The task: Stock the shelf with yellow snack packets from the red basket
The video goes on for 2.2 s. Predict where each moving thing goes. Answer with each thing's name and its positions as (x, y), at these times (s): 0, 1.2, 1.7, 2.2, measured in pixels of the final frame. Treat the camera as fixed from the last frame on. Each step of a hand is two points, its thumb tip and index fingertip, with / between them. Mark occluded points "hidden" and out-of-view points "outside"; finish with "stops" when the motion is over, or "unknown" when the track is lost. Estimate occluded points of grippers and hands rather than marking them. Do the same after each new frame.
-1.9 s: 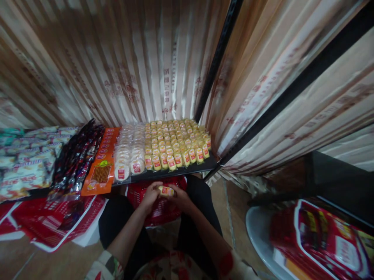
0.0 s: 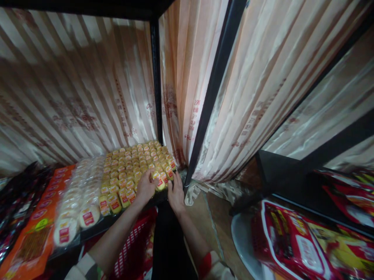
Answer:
right hand: (171, 182)/(173, 174) (164, 182)/(166, 174) (165, 182)/(170, 172) (168, 179)/(172, 171)

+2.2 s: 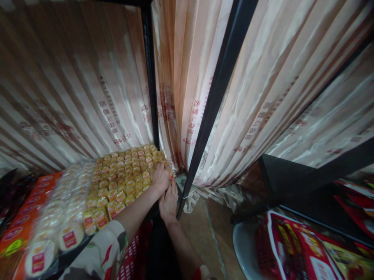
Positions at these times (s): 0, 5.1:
left hand: (166, 174)/(169, 171) (113, 275)/(116, 271)
right hand: (163, 190)/(169, 179) (129, 256)/(140, 232)

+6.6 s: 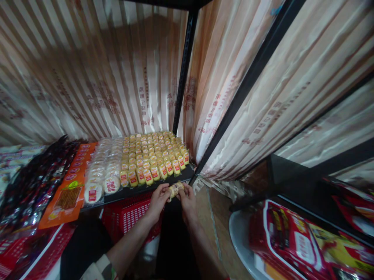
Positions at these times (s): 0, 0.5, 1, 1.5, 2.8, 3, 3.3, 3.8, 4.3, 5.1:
yellow snack packet with red label: (175, 190) (182, 186) (183, 183) (181, 182) (184, 165) (187, 162) stops
left hand: (172, 190)/(170, 186) (178, 188)/(175, 182) (178, 187)/(179, 181) (176, 185)/(181, 179) (184, 167)/(185, 160) (186, 164)/(189, 157) (188, 162)/(192, 156) (189, 161)/(191, 156) (182, 166)/(184, 165) (182, 168)/(184, 166)
right hand: (180, 187)/(183, 184) (186, 187)/(191, 184) (195, 184)/(192, 180) (191, 184)/(191, 179) (184, 186)/(187, 173) (184, 184)/(188, 171) (184, 181)/(189, 169) (185, 177)/(190, 164) (185, 176)/(189, 164) (184, 174)/(186, 163)

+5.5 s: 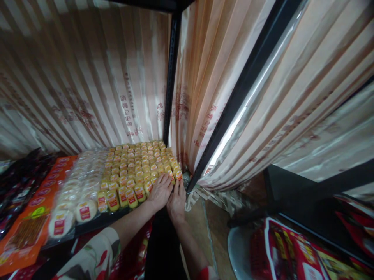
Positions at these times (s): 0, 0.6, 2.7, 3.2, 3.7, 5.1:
left hand: (171, 188)/(174, 184) (163, 209)/(167, 205) unknown
right hand: (172, 192)/(177, 179) (164, 210)/(164, 194) unknown

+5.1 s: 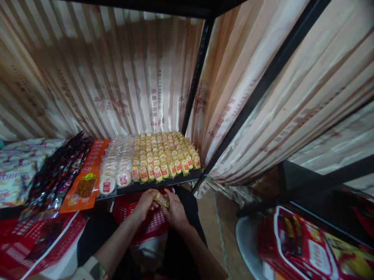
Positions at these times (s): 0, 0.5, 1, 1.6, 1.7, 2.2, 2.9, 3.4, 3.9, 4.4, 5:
yellow snack packet with red label: (161, 200) (170, 193) (185, 185) (190, 183) (190, 182) (194, 173) (192, 166) stops
left hand: (157, 192)/(159, 194) (168, 183)/(167, 184) (185, 180)/(182, 179) (191, 176)/(187, 178) (192, 175)/(188, 177) (192, 173)/(192, 171) (188, 173)/(190, 170) (189, 176)/(195, 174) (190, 177)/(195, 171) stops
right hand: (165, 206)/(163, 191) (173, 199)/(170, 189) (188, 188)/(186, 181) (190, 187)/(193, 181) (191, 187)/(194, 180) (195, 177)/(196, 171) (193, 169)/(197, 163) (192, 173)/(195, 165) (194, 175)/(198, 166) (194, 175)/(195, 167) (196, 174)/(199, 165)

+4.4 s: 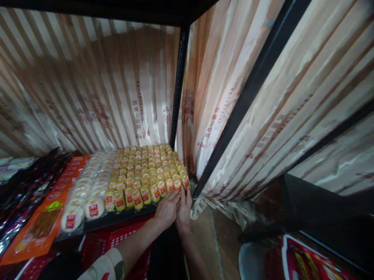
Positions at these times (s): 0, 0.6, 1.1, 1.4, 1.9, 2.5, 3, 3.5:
left hand: (176, 203)/(182, 194) (177, 203)/(180, 195) (172, 203)/(180, 192) (171, 204)/(179, 193) (162, 216)/(171, 207) (168, 211)/(174, 202) (155, 218)/(163, 207) (134, 224)/(141, 203)
right hand: (180, 198)/(182, 187) (181, 198)/(185, 185) (181, 190)/(186, 181) (180, 191)/(185, 181) (178, 195)/(184, 183) (176, 199)/(178, 187) (175, 202)/(176, 189) (156, 202)/(155, 189)

